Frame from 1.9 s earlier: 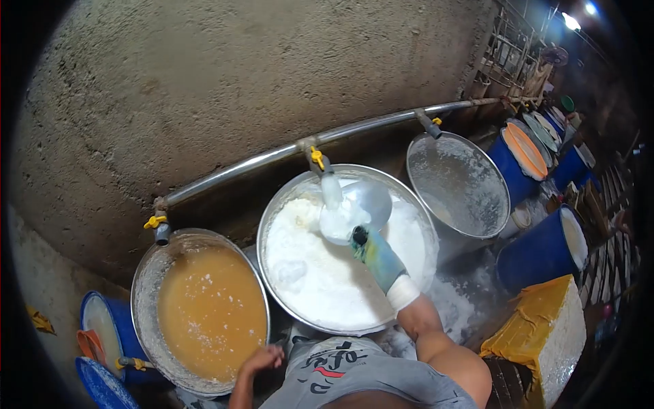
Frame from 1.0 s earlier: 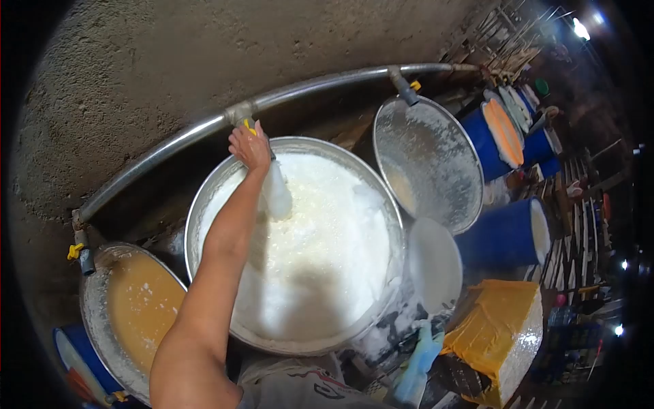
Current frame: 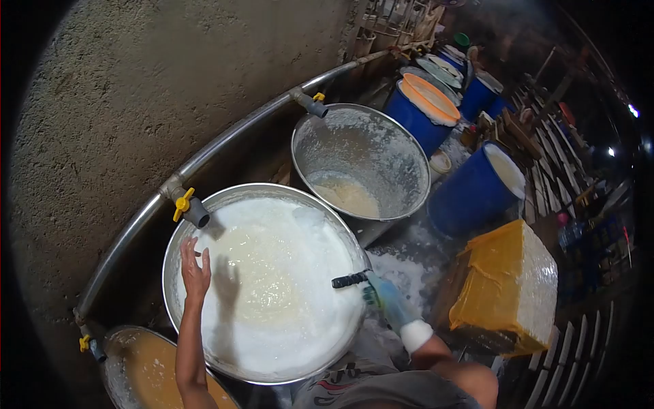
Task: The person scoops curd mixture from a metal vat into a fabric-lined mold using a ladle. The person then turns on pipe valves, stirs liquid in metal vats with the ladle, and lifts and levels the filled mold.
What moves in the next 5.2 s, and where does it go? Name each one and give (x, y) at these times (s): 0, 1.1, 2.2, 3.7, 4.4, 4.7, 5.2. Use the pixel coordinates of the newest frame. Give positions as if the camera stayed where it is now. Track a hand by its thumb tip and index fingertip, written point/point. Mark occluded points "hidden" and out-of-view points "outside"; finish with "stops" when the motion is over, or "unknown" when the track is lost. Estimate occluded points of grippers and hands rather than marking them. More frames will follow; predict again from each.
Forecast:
metal ladle with black handle: (350, 279) (369, 286) stops
yellow valve handle: (319, 97) (336, 88) (320, 88) stops
left hand: (206, 251)/(197, 237) (341, 181)/(331, 174) (332, 205)/(319, 191) outside outside unknown
right hand: (373, 272)/(367, 281) (330, 86)/(333, 88) (368, 185)/(361, 175) outside outside outside outside

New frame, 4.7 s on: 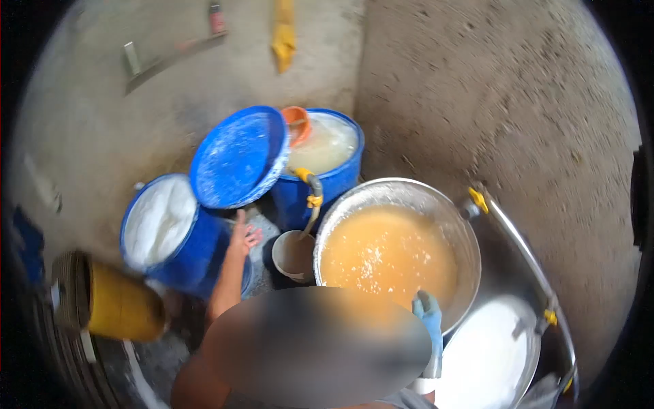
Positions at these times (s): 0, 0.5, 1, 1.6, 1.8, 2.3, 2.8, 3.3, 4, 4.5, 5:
blue plastic colander: (239, 156) (242, 135) (322, 146) (393, 250) (398, 257) (461, 299) hidden hidden hidden hidden hidden
left hand: (241, 212)/(246, 221) (228, 174)/(236, 179) (261, 189)/(262, 181) (328, 233)/(336, 222) (346, 228)/(353, 215) (473, 324)/(482, 317) outside unknown
right hand: (414, 303)/(420, 294) (377, 330)/(385, 333) (349, 367)/(346, 370) (335, 391)/(329, 392) (342, 398)/(335, 399) outside outside outside unknown

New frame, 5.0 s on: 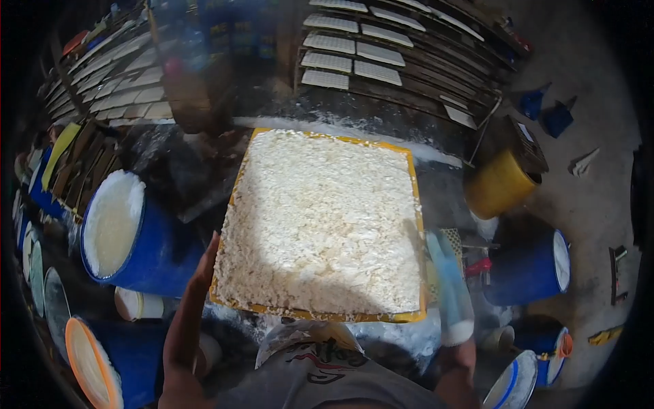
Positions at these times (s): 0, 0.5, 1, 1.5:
left hand: (219, 242)/(234, 235) (224, 207)/(246, 209) (222, 205)/(239, 208) (237, 296)/(240, 289)
right hand: (430, 239)/(428, 234) (415, 214)/(414, 227) (417, 211)/(421, 222) (422, 228)/(421, 229)

